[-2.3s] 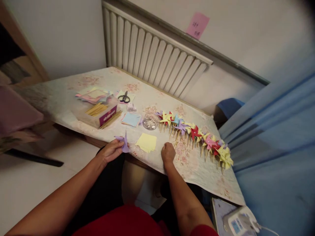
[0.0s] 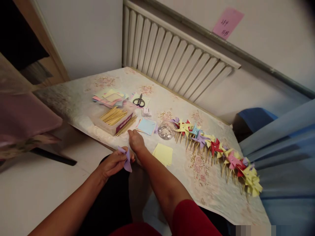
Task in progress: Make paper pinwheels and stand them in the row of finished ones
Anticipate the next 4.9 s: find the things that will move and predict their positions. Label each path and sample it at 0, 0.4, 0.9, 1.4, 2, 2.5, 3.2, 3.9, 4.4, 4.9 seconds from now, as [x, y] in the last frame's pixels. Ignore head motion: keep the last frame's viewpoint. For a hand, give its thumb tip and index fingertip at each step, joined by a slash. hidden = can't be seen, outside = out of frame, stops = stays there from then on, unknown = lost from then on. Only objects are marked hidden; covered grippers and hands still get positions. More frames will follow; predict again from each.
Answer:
purple paper pinwheel: [127, 158] [129, 159] [130, 158] [131, 157] [140, 156] [144, 154] stops
thin wooden stick: hidden hidden hidden [131, 140] [186, 165] [188, 168] [193, 171] [210, 185] [212, 191] [211, 189]
left hand: [128, 156]/[127, 155] [129, 156]/[129, 155] [130, 156]/[130, 155] [131, 155]/[131, 156] [141, 157]/[141, 152] [146, 156]/[145, 151] stops
right hand: [131, 136]/[128, 132] [130, 134]/[127, 132] [128, 133]/[126, 132] [131, 136]/[129, 135] [194, 170]/[192, 170] [192, 174]/[190, 170] [194, 174]/[191, 167] [212, 186]/[209, 180] [215, 186]/[213, 193] [213, 185]/[212, 192]

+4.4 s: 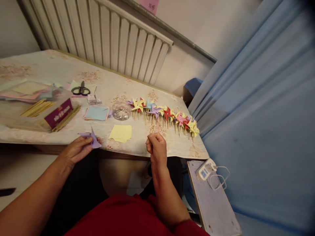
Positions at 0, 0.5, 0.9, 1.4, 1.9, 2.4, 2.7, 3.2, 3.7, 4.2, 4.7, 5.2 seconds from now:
right hand: [149, 134]/[150, 140] [149, 135]/[150, 140] [150, 135]/[151, 140] [146, 137]/[146, 139] [145, 136]/[145, 138] [146, 136]/[146, 139] [146, 137]/[145, 136] stops

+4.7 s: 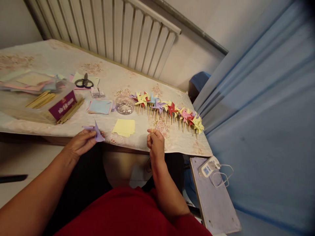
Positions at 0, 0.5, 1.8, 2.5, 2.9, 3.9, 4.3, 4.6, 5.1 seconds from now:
purple paper pinwheel: [97, 132] [96, 134] [132, 140] [128, 141] stops
thin wooden stick: [150, 132] [151, 132] [141, 140] [135, 141] [133, 143] stops
left hand: [99, 133]/[98, 131] [100, 132]/[98, 132] [134, 140]/[131, 141] [132, 142]/[130, 141] [132, 142]/[127, 141] stops
right hand: [151, 134]/[149, 131] [151, 134]/[150, 131] [141, 140]/[140, 140] [135, 145]/[136, 143] [132, 145]/[135, 144] stops

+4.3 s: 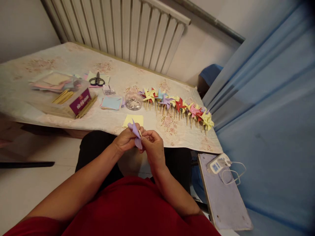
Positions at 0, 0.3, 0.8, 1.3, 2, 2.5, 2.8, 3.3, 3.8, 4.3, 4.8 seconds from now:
purple paper pinwheel: [136, 133] [136, 133] [137, 133] [138, 133] [139, 123] [138, 123] [138, 123] [137, 124] [138, 124] [141, 123] [141, 122]
left hand: [141, 134]/[136, 133] [140, 134]/[135, 133] [141, 133]/[136, 133] [141, 132]/[139, 132] [140, 123]/[138, 120] [140, 122]/[135, 123] [140, 123]/[133, 125] [141, 124]/[135, 124] [141, 124]/[136, 124] [136, 120]/[134, 123] [138, 125]/[135, 126]
right hand: [140, 137]/[142, 136] [140, 137]/[143, 136] [141, 137]/[143, 137] [141, 137]/[143, 137] [143, 139]/[143, 140] [143, 142]/[143, 144] [143, 142]/[144, 145] [142, 143]/[143, 145] [143, 143]/[143, 145] [145, 141]/[146, 144] [145, 141]/[146, 144]

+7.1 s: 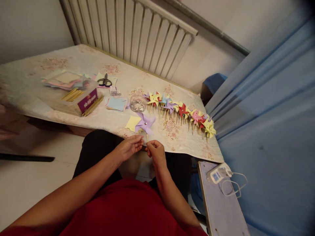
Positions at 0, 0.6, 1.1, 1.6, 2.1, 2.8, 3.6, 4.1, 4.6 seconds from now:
left hand: [143, 137]/[142, 136] [145, 132]/[142, 132] [143, 132]/[142, 130] [141, 129]/[137, 129] [140, 126]/[136, 128] [146, 138]/[142, 139] [144, 135]/[141, 138] [143, 134]/[139, 137] [143, 138]/[140, 139]

